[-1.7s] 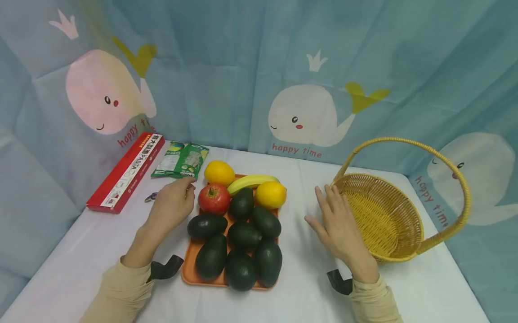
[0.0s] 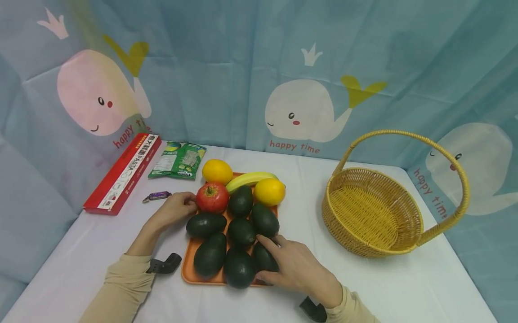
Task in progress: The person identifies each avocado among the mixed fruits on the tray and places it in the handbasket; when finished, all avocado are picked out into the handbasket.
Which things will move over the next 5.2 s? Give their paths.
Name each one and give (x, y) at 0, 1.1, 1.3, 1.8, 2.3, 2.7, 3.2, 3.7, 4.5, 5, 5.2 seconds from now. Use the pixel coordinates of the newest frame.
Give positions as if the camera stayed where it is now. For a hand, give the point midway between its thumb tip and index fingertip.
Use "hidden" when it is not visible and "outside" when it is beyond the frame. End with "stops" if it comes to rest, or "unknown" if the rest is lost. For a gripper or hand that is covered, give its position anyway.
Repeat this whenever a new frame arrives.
dark green avocado: (265, 258) (343, 197) (354, 197) (350, 210) (347, 213) stops
dark green avocado: (240, 267) (240, 267) (240, 267) (240, 267) (240, 267) (240, 267) (240, 267) (240, 267) (244, 267) (250, 265) (251, 260)
right hand: (251, 258) (338, 197) (349, 196) (346, 210) (342, 213) (341, 212) (322, 201) (247, 250) (236, 274) (242, 270) (244, 265)

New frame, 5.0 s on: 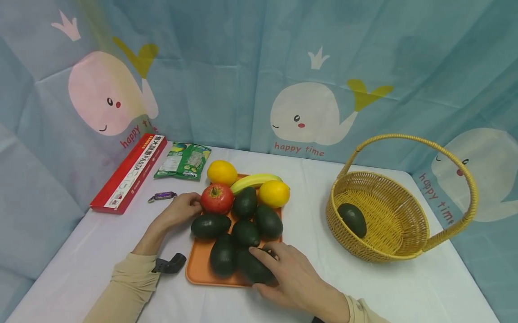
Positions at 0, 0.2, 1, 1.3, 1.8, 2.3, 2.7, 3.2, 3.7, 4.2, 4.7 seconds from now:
dark green avocado: (257, 266) (258, 260) (276, 235) (296, 217) (340, 201) (369, 201) (370, 206) (371, 212) stops
right hand: (246, 271) (248, 267) (266, 239) (290, 221) (335, 200) (366, 197) (369, 204) (370, 211) (369, 214) (369, 213) (365, 201)

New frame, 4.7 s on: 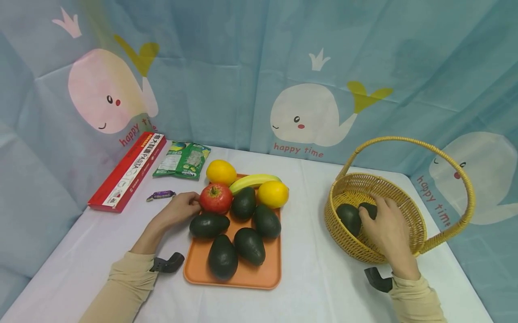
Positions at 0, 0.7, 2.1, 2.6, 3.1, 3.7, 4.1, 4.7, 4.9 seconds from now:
dark green avocado: (267, 222) (267, 222) (267, 221) (267, 221) (288, 208) (342, 202) (365, 212) (369, 216) (370, 217)
right hand: (363, 202) (312, 204) (256, 228) (257, 228) (280, 215) (337, 207) (360, 212) (368, 218) (370, 219)

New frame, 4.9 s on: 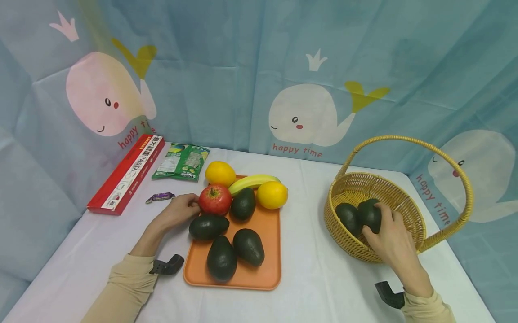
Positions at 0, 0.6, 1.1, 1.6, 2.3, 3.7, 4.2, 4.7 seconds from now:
dark green avocado: (248, 247) (248, 247) (248, 247) (248, 247) (248, 247) (249, 247) (261, 236) (312, 209)
right hand: (369, 219) (362, 220) (361, 221) (362, 218) (293, 217) (237, 251) (251, 237) (306, 208)

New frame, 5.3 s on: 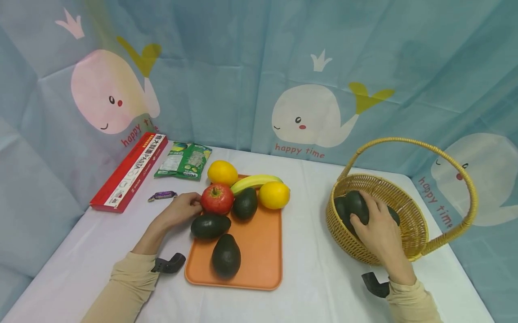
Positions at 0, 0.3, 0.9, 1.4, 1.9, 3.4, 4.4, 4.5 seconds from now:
dark green avocado: (356, 208) (362, 210) (359, 212) (358, 218) (351, 218) hidden (354, 226) (354, 226)
right hand: (354, 203) (360, 206) (359, 210) (357, 214) (351, 217) (328, 212) (212, 259) (211, 261)

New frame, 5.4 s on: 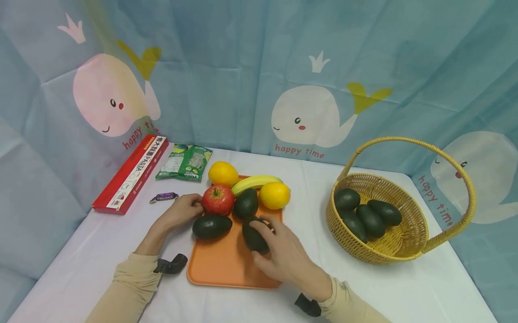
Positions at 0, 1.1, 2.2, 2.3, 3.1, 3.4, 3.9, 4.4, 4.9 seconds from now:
dark green avocado: (257, 235) (350, 207) (348, 210) stops
right hand: (246, 240) (347, 199) (343, 206) (343, 208) (342, 206) (330, 201) (306, 202) (295, 203) (274, 205)

